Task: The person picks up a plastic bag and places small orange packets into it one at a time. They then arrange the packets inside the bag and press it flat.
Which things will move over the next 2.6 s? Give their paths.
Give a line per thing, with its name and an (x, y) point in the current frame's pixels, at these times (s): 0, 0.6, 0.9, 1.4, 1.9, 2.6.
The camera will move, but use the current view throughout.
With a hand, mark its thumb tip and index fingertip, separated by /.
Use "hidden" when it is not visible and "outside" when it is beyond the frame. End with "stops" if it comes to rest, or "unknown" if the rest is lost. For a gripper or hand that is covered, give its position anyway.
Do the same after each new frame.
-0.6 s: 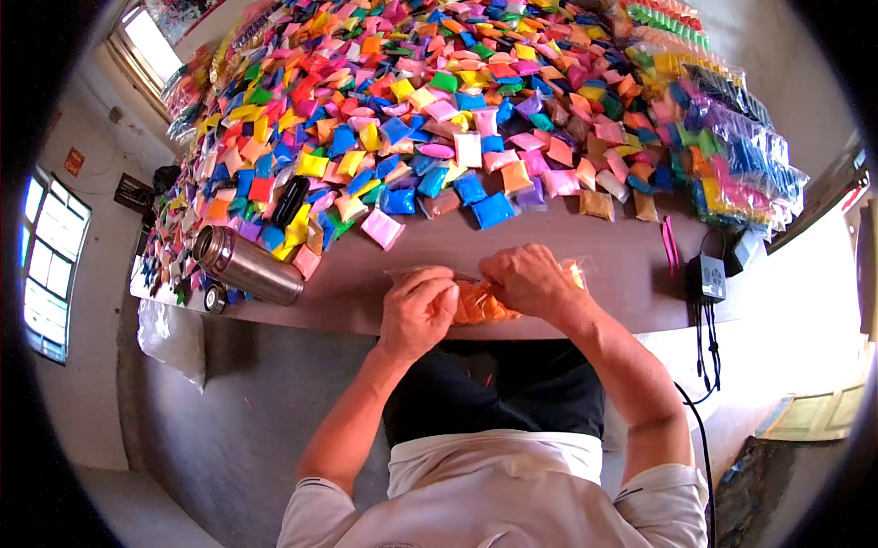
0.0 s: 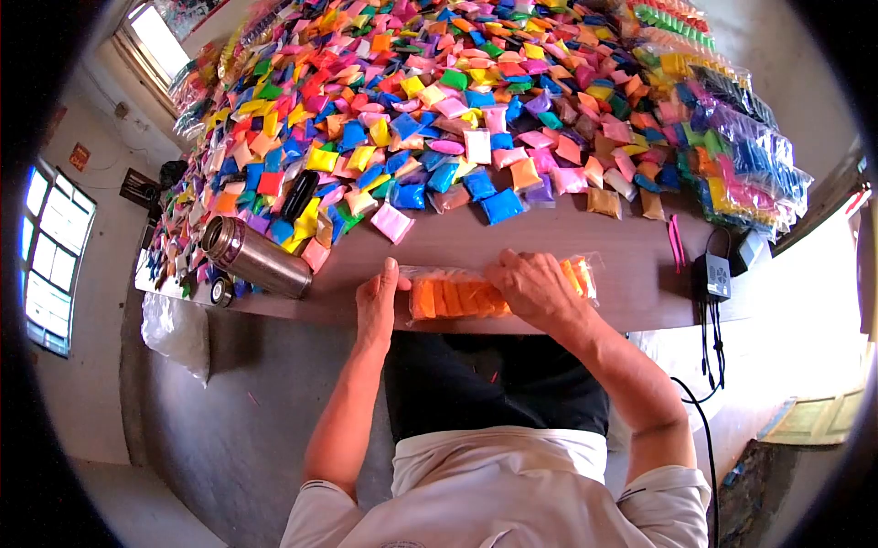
left hand: (391, 259)/(403, 285) (404, 284)/(402, 286) (405, 288)/(402, 288) stops
right hand: (506, 276)/(496, 269) (508, 285)/(497, 274) (540, 292)/(544, 283) (597, 255)/(590, 263) (588, 269)/(588, 269) (513, 322)/(511, 293)

